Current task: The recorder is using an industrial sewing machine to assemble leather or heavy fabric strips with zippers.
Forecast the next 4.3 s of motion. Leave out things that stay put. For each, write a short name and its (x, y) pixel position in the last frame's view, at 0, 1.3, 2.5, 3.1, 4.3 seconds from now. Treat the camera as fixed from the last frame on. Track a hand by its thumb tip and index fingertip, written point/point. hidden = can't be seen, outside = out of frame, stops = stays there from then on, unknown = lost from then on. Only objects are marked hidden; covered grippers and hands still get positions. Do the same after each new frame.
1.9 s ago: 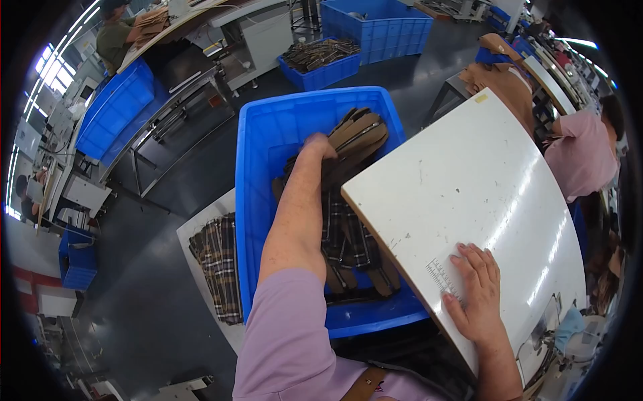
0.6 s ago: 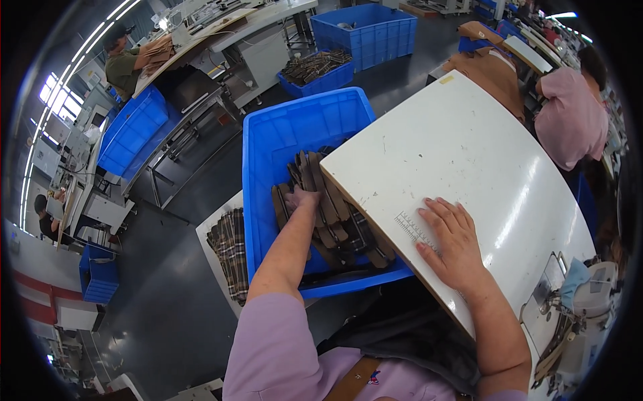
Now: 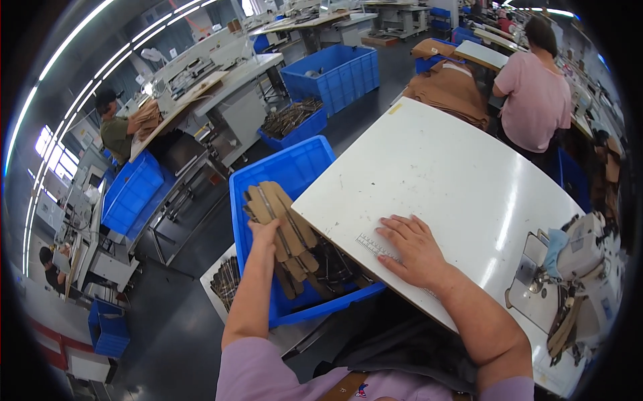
bundle of tan zipper strips: (281, 229) (554, 371) (568, 328) stops
bundle of plaid and tan zipper strips: (332, 266) hidden (323, 258) (332, 251) (313, 196)
left hand: (280, 220)/(255, 213) (487, 320)/(498, 300) (329, 247)/(311, 246) (348, 237)/(331, 237) (320, 208)/(316, 206)
right hand: (380, 256)/(381, 229) (540, 389)/(550, 364) (444, 306)/(448, 271) (413, 261)/(417, 227) (416, 263)/(418, 228)

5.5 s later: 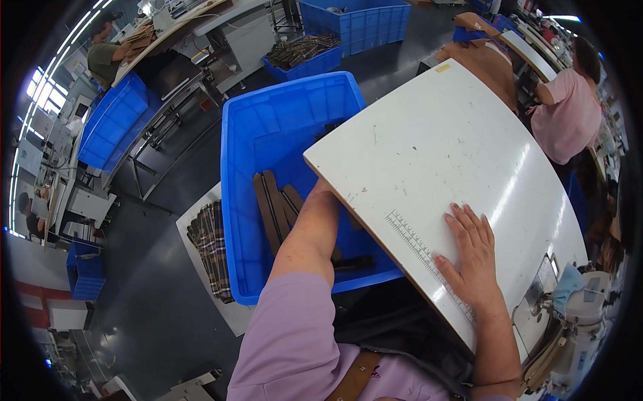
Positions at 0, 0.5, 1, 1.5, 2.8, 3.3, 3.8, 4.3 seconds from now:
bundle of plaid and tan zipper strips: (330, 130) (325, 125) (247, 106) (563, 171) (476, 189) (474, 254) (517, 400) (539, 382)
left hand: (348, 158)/(347, 156) (337, 151)/(338, 149) (266, 112)/(257, 95) (549, 235)/(562, 188) (481, 174)/(471, 150) (470, 149)/(474, 145) (487, 210)/(488, 192) (487, 222)/(489, 208)
right hand: (437, 258)/(450, 217) (433, 255)/(447, 217) (427, 249)/(441, 213) (488, 260)/(521, 195) (458, 215)/(467, 193) (472, 299)/(483, 262) outside/(500, 396) (541, 374)/(548, 356)

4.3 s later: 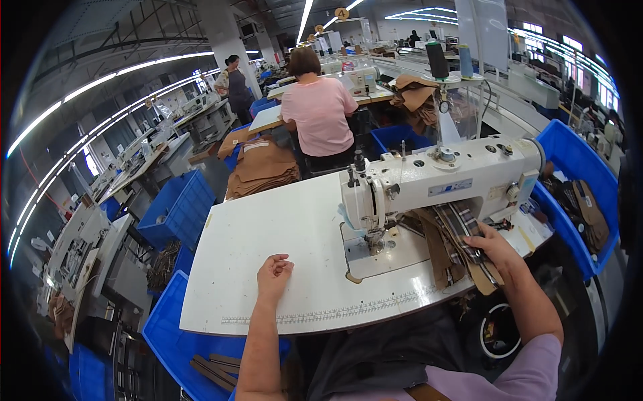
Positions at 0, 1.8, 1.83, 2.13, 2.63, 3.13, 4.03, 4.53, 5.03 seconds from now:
bundle of plaid and tan zipper strips: (467, 243) (456, 226) stops
small bunch of plaid-lined zipper strips: (217, 363) (217, 363) (217, 363) (217, 363) (220, 358) (225, 366) (228, 385) (205, 375) (309, 355)
single plaid-lined zipper strip: (213, 373) (213, 373) (213, 373) (213, 373) (212, 371) (210, 374) (208, 377) (197, 374) (284, 307)
left hand: (288, 265)/(284, 258) (233, 318)/(226, 323) (233, 316)/(226, 320) (252, 322)/(244, 317) (252, 374)/(253, 359) (242, 369)/(245, 369) (228, 384)/(228, 383) (204, 378)/(203, 376) (279, 329)/(271, 303)
right hand: (462, 239)/(457, 224) (280, 334)/(250, 312) (280, 334)/(250, 312) (280, 335)/(252, 313) (278, 335)/(250, 312) (275, 337)/(248, 313) (269, 341)/(246, 315) (264, 341)/(245, 317) (319, 357)/(280, 340)

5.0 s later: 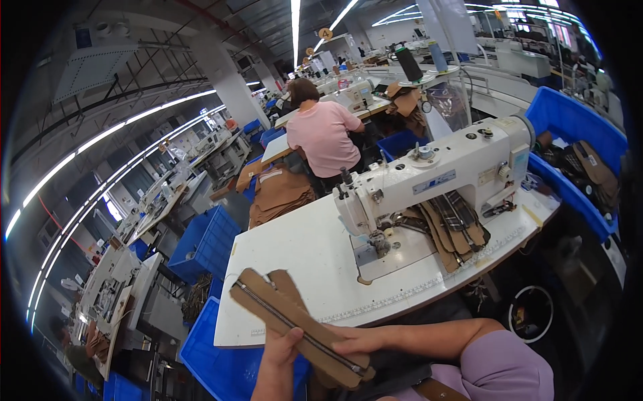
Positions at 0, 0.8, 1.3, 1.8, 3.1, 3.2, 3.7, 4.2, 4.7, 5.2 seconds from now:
small bunch of plaid-lined zipper strips: (301, 329) (449, 250) (405, 276) (454, 223) (462, 211) (465, 216) stops
single plaid-lined zipper strip: (291, 301) (442, 268) (397, 285) (360, 295) (358, 288) (360, 290) (374, 290) (379, 288) (378, 284) (379, 282)
left hand: (297, 328)/(291, 308) (394, 290)/(393, 277) (390, 286)/(383, 272) (348, 289)/(347, 273) (374, 280)/(363, 260) (374, 281)/(362, 259) (383, 288)/(373, 263) (384, 286)/(374, 258) (384, 283)/(375, 256) (383, 280)/(374, 255)
right hand: (332, 350)/(301, 341) (469, 283)/(466, 255) (425, 313)/(425, 283) (468, 243)/(475, 206) (428, 233)/(424, 215) (402, 263)/(397, 248) (397, 275)/(390, 259) (383, 272)/(380, 259) stops

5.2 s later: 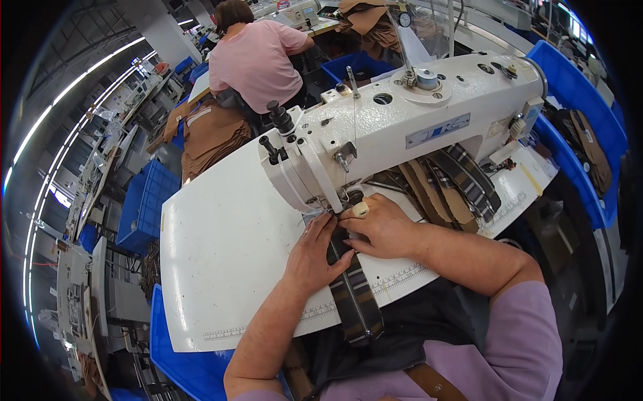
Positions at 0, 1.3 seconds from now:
single plaid-lined zipper strip: (352, 289) (337, 233)

